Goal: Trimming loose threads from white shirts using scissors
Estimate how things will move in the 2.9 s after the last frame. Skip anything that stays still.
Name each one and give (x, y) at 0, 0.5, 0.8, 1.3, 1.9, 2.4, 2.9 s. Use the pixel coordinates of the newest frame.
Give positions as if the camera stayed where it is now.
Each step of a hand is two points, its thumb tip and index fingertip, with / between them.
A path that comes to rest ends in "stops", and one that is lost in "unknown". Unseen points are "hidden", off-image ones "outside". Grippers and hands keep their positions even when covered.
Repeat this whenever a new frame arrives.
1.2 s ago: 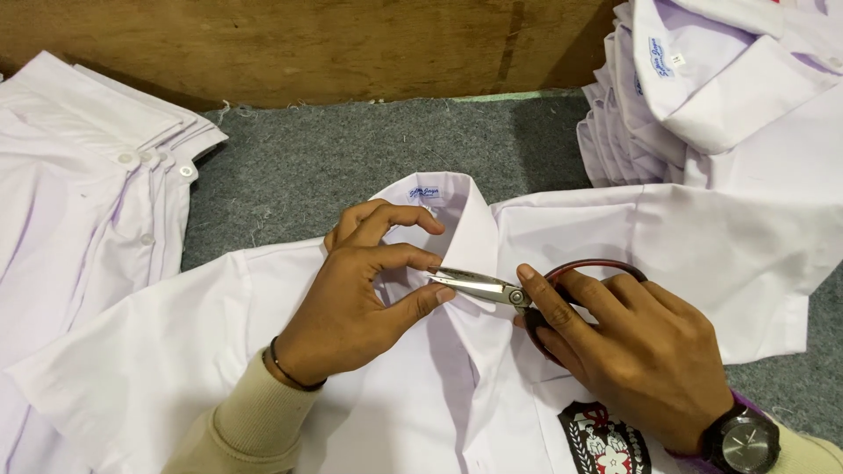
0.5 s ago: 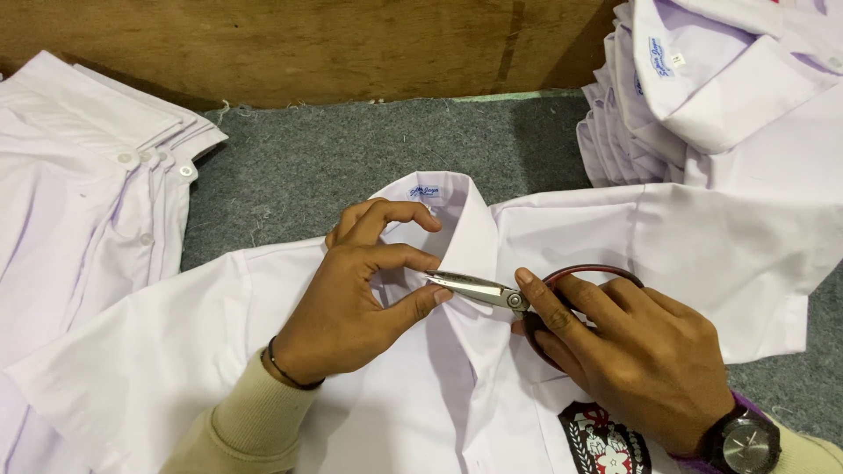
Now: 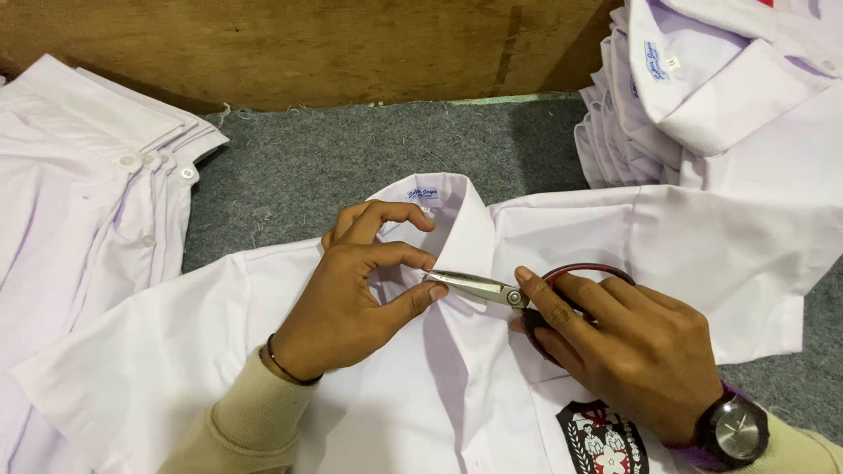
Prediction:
scissors with dark red handles: (520, 298) (678, 256) (727, 223) (652, 253) (601, 322) (584, 391) (579, 391)
left hand: (447, 293)/(441, 277) (434, 289)/(426, 251) (387, 250)/(376, 191) (327, 243)/(322, 215) (451, 371)/(433, 321) (453, 364)/(437, 315) (455, 362)/(438, 317)
right hand: (530, 316)/(522, 272) (636, 280)/(671, 213) (684, 253)/(727, 181) (621, 269)/(645, 208) (577, 353)/(576, 281) (596, 391)/(559, 425) (587, 389)/(565, 431)

